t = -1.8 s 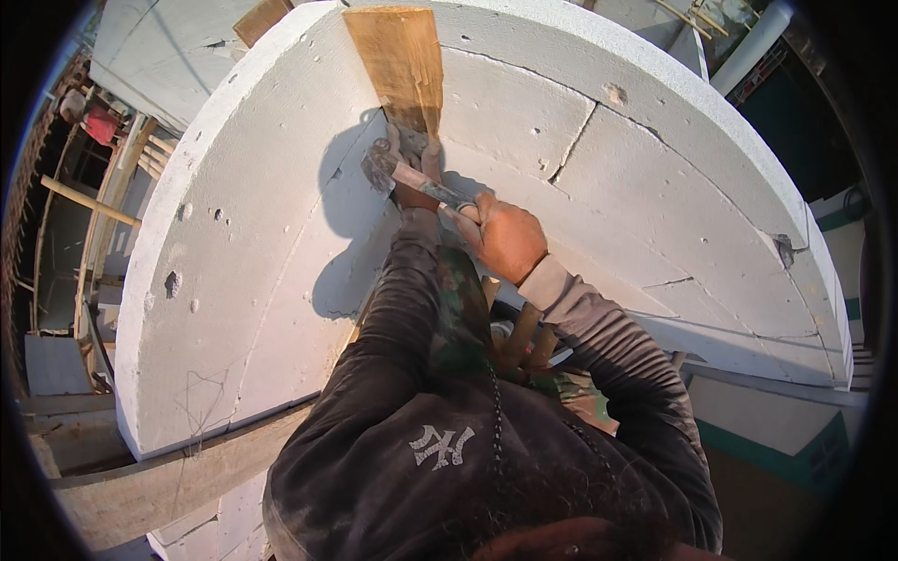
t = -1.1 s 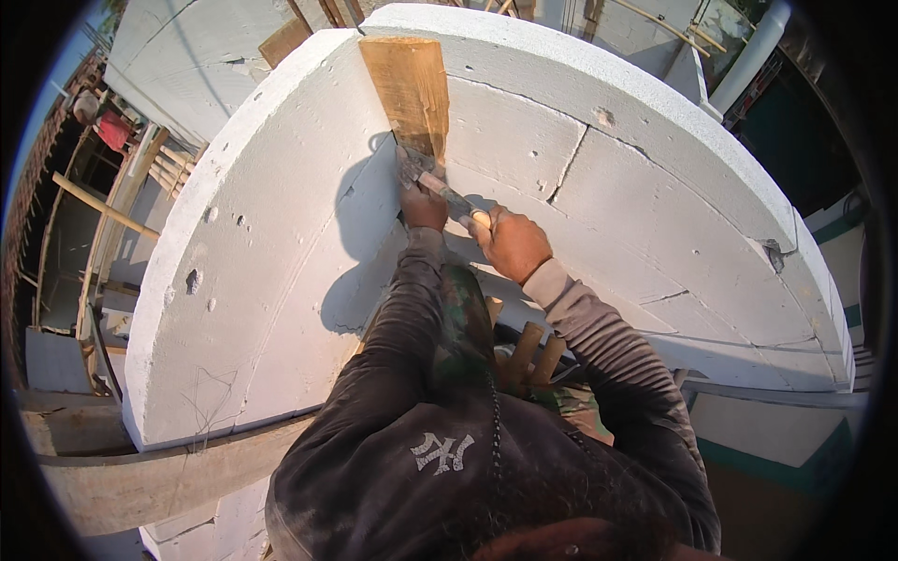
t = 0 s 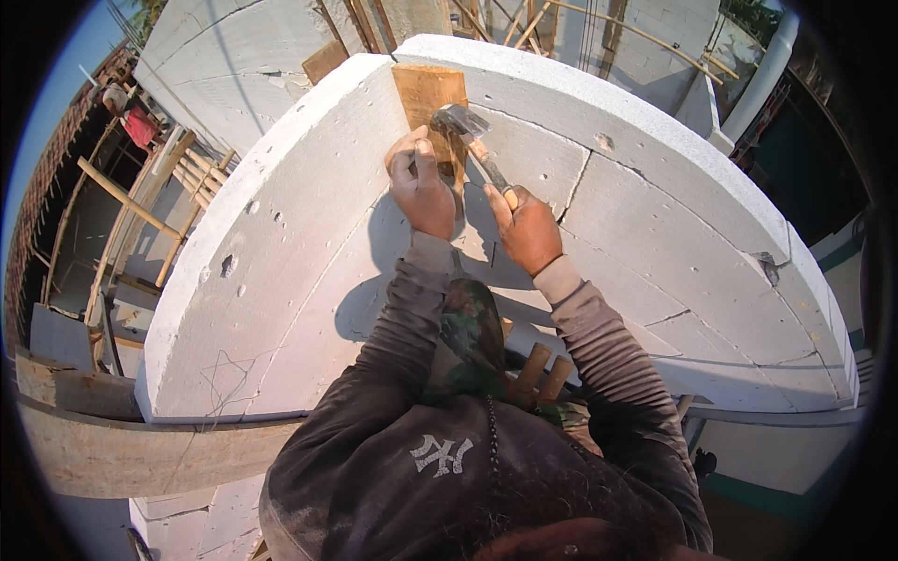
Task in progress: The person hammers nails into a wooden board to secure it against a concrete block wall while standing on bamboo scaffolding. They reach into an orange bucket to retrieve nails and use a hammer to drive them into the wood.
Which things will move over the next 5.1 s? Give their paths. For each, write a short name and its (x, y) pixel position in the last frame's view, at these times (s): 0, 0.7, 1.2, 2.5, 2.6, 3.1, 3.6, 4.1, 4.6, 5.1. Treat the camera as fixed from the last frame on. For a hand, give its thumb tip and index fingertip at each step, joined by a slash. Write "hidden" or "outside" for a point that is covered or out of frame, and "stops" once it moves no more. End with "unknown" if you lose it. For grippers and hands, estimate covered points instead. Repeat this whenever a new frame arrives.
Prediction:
claw hammer: (481, 157) (486, 154) (463, 173) (427, 202) (453, 169) (442, 191) (453, 162) (460, 159) (457, 164) (655, 238)
steel nail: (428, 136) (429, 122) hidden (421, 120) (421, 120) (421, 120) hidden hidden hidden hidden
left hand: (421, 145)/(421, 137) (422, 121)/(416, 118) (425, 121)/(414, 118) (446, 147)/(432, 131) (447, 139)/(433, 129) (438, 150)/(422, 134) (440, 147)/(426, 135) (443, 142)/(427, 138) (443, 150)/(419, 143) (363, 121)/(344, 114)
right hand: (491, 194)/(508, 210) (490, 192)/(509, 210) (492, 200)/(521, 204) (467, 224)/(494, 211) (483, 206)/(508, 201) (475, 214)/(498, 206) (480, 210)/(504, 206) (484, 204)/(508, 203) (492, 204)/(515, 208) (667, 283)/(682, 300)

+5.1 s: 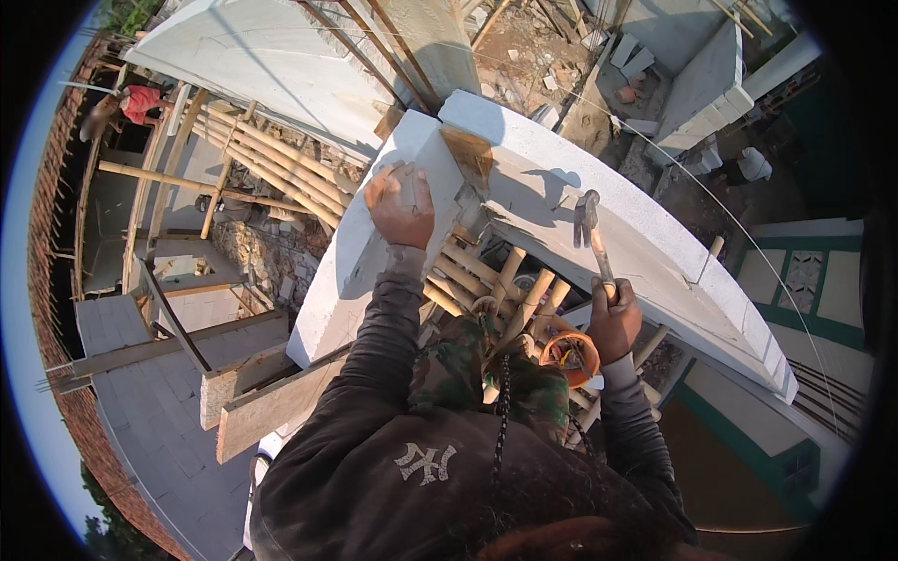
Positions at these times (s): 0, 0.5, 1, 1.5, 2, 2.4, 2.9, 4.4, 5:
claw hammer: (599, 252) (628, 208) (633, 215) (640, 235) (633, 232) (618, 276) (578, 411) (440, 291) (433, 294)
left hand: (422, 176)/(407, 167) (387, 167)/(367, 182) (390, 176)/(374, 194) (400, 185)/(385, 196) (394, 190)/(381, 197) (396, 202)/(365, 180) (391, 210)/(356, 188) (475, 275)/(469, 284) (447, 300)/(436, 297)
right hand: (597, 283)/(609, 291) (635, 233)/(657, 227) (639, 237)/(660, 232) (648, 251)/(666, 247) (640, 248)/(662, 245) (614, 300)/(626, 303) (573, 421)/(575, 433) (533, 329)/(526, 329) (556, 350)/(559, 352)

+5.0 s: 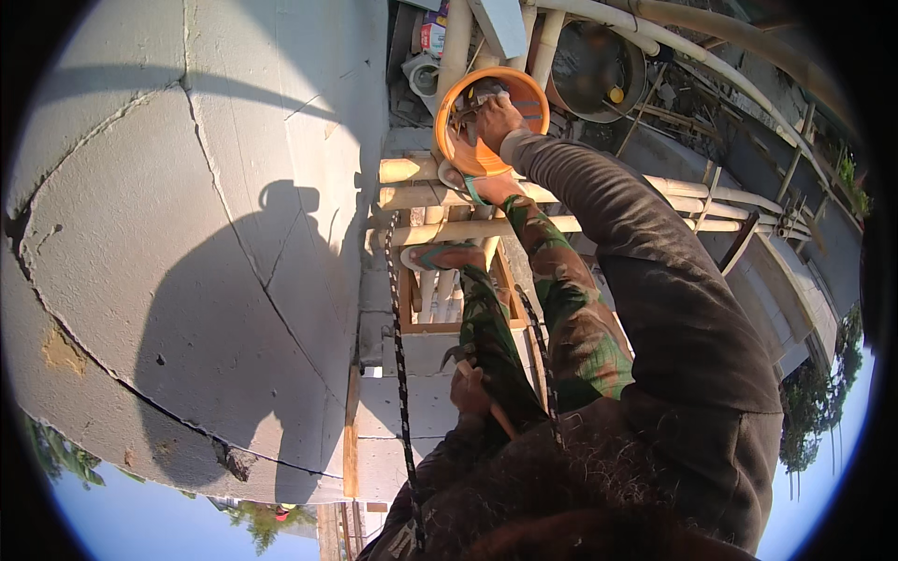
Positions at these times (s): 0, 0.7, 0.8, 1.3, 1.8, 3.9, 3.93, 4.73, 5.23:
claw hammer: (477, 386) (473, 395) (472, 394) (473, 396) (474, 394) (476, 395) (474, 395) outside outside
small bunch of nails: hidden hidden hidden hidden hidden (510, 178) (513, 188) outside outside
left hand: (478, 369)/(480, 366) (469, 375)/(478, 383) (467, 374)/(477, 383) (469, 374)/(479, 385) (468, 374)/(482, 384) (459, 365)/(469, 359) (457, 362)/(465, 356) outside/(451, 548) outside
right hand: (490, 131)/(491, 116) (463, 123)/(472, 116) (462, 134)/(477, 135) (450, 103)/(458, 97) (460, 94)/(471, 93) (512, 147)/(503, 144) (514, 156)/(505, 153) outside/(467, 560) outside

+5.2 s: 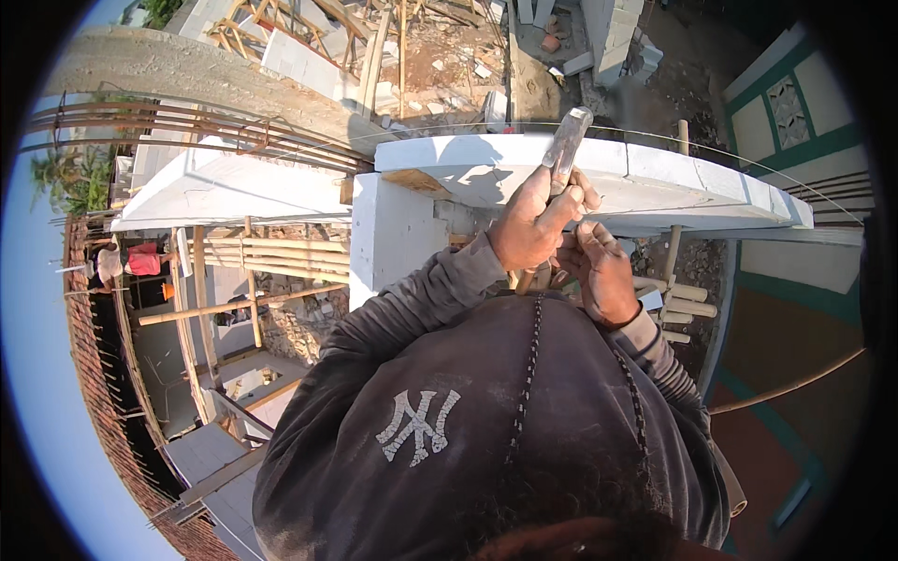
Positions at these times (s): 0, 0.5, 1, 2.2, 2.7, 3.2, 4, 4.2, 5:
claw hammer: (556, 182) (476, 184) (402, 157) (406, 208) (469, 176) (463, 180) (418, 44) (409, 61) (393, 108)
small bunch of nails: (572, 233) (467, 211) (393, 195) (424, 236) (421, 249) (446, 231) (167, 181) (194, 158) (303, 90)
left hand: (574, 191)/(584, 192) (465, 207)/(466, 190) (401, 191)/(412, 189) (428, 246)/(438, 241) (419, 259)/(427, 254) (439, 241)/(441, 232) (174, 178)/(180, 178) (191, 121)/(195, 126) (308, 81)/(301, 87)
right hand: (585, 226)/(570, 231) (502, 209)/(496, 223) (417, 186)/(412, 197) (412, 234)/(419, 223) (464, 217)/(470, 210) (465, 224)/(466, 220) (429, 84)/(440, 76) (432, 81)/(438, 82) (413, 119)/(417, 122)

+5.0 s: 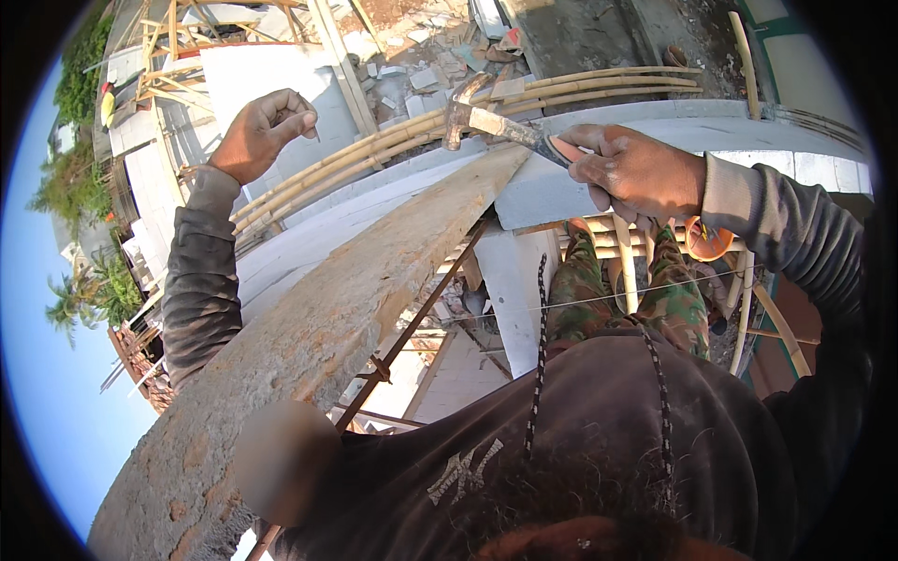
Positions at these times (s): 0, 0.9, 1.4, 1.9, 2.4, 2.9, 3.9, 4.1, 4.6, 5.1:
claw hammer: (519, 135) (478, 165) (532, 118) (587, 90) (791, 221) (435, 339) (405, 303) (390, 322) (289, 341) (394, 400)
small bunch of nails: (316, 133) (388, 169) (329, 127) hidden hidden hidden hidden hidden hidden hidden
left hand: (316, 117)/(306, 128) (390, 155)/(378, 157) (319, 112)/(318, 112) (133, 328)/(134, 312) (244, 336)/(263, 316) (242, 308)/(268, 280) (239, 317)/(257, 280) (245, 308)/(269, 276) (246, 304)/(259, 270) (266, 316)/(289, 281)
right hand: (581, 168)/(562, 151) (520, 177)/(512, 172) (583, 136)/(573, 127) (673, 142)/(639, 101) (724, 340)/(719, 292) (503, 347)/(473, 322) (450, 301)/(425, 279) (447, 332)/(425, 308) (354, 353)/(335, 331) (474, 424)/(469, 404)

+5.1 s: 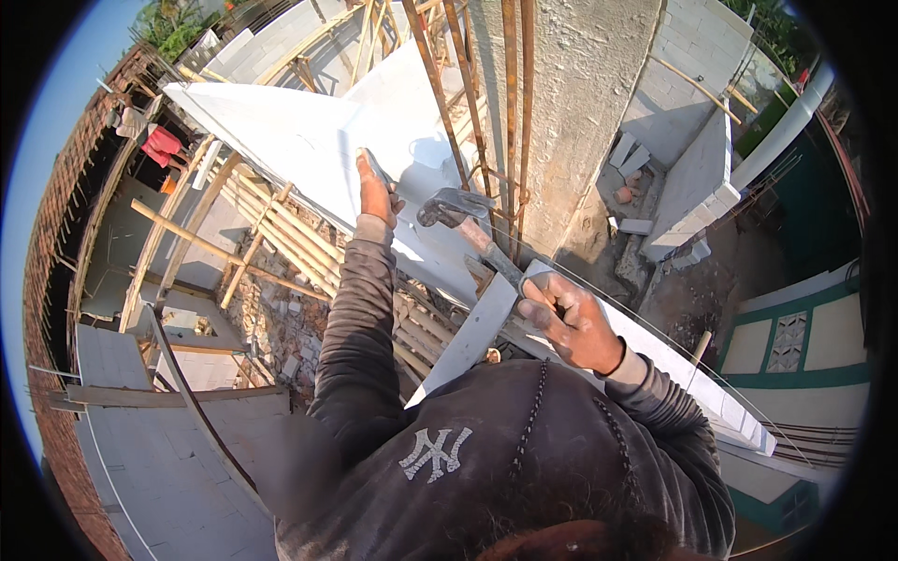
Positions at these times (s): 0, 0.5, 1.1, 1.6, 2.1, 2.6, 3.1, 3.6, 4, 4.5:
claw hammer: (491, 252) (699, 307) (712, 265) (621, 237) (604, 195) (604, 199) (597, 195) (588, 205) (595, 200) (578, 226)
small bunch of nails: hidden hidden (597, 277) (619, 271) (602, 224) (597, 224) (592, 236) (584, 242) (580, 228) hidden
left hand: (365, 158)/(389, 172) (463, 294)/(474, 300) (595, 275)/(599, 281) (614, 261)/(625, 276) (604, 219)/(612, 223) (596, 208)/(601, 217) (585, 224)/(600, 229) (585, 229)/(591, 240) (583, 221)/(582, 223) (530, 254)/(520, 253)
right hand: (530, 307)/(532, 296) (688, 347)/(690, 355) (707, 301)/(705, 305) (625, 273)/(624, 275) (602, 234)/(603, 235) (602, 239)/(597, 237) (600, 237)/(596, 231) (590, 243)/(588, 237) (598, 244)/(597, 245) (575, 257)/(576, 266)

